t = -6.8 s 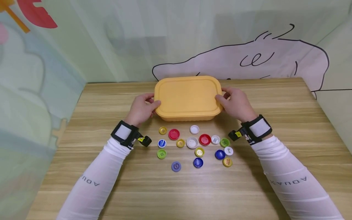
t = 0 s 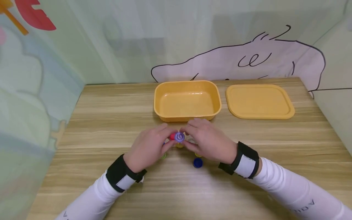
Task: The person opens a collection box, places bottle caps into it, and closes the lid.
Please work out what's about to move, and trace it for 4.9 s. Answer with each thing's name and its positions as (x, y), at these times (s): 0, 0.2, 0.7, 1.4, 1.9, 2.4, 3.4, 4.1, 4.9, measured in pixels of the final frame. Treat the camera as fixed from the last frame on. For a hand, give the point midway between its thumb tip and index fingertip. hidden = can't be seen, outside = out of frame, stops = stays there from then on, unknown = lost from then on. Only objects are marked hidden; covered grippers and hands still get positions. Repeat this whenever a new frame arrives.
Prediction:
light purple bottle cap: (179, 137) (183, 122) (187, 100) (188, 106) stops
dark blue bottle cap: (198, 163) (198, 163) (198, 163) (198, 163) (198, 163) (198, 163) (197, 156) (187, 113) (176, 103)
left hand: (182, 138) (185, 124) (190, 100) (191, 99) (193, 123) (196, 158) (198, 157) (189, 115) (179, 100)
right hand: (184, 138) (187, 124) (191, 102) (194, 102) (201, 125) (206, 162) (201, 158) (190, 117) (183, 104)

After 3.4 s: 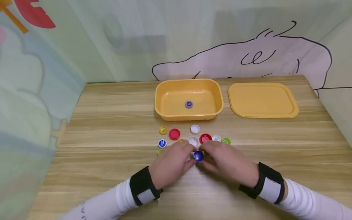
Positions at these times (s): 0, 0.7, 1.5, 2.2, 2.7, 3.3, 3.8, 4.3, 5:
dark blue bottle cap: (198, 156) (188, 113) (178, 102) stops
green bottle cap: (161, 153) (161, 153) (161, 153) (161, 153) (161, 153) (163, 156) (167, 147) (183, 120) (203, 98)
left hand: (199, 156) (190, 114) (180, 99) (170, 115) (165, 148) (166, 157) (170, 148) (185, 120) (201, 96)
right hand: (203, 158) (192, 116) (184, 103) (178, 119) (174, 152) (169, 156) (170, 148) (186, 122) (207, 100)

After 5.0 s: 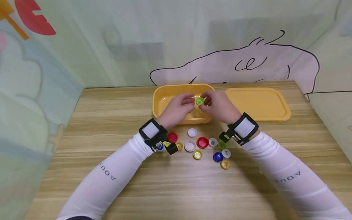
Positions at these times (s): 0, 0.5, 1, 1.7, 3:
green bottle cap: (200, 101) hidden hidden (194, 112) (194, 112)
left hand: (198, 100) (201, 99) (205, 116) (221, 168) unknown
right hand: (204, 103) (204, 103) (216, 114) (232, 163) unknown

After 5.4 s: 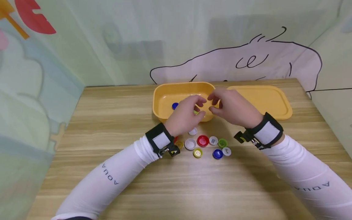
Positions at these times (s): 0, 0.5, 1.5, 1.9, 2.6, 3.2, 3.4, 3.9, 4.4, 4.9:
dark blue bottle cap: (218, 154) (218, 154) (214, 147) (207, 127) (204, 103) (205, 109) stops
left hand: (209, 108) (214, 146) (215, 147) (207, 129) (206, 106) (207, 105) (208, 108) (196, 127) (191, 131) (192, 133)
right hand: (213, 106) (222, 144) (217, 149) (210, 130) (207, 107) (211, 107) (211, 112) (202, 128) (197, 132) (194, 130)

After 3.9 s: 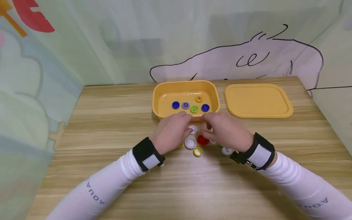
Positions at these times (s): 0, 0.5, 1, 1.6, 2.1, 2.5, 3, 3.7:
white bottle cap: (193, 130) (193, 130) (193, 130) (192, 129) (185, 109) (181, 104) (181, 105) (182, 112)
left hand: (197, 126) (191, 130) (193, 131) (193, 131) (186, 112) (184, 107) (184, 107) unknown
right hand: (202, 127) (198, 131) (195, 129) (194, 130) (189, 112) (186, 107) (186, 107) unknown

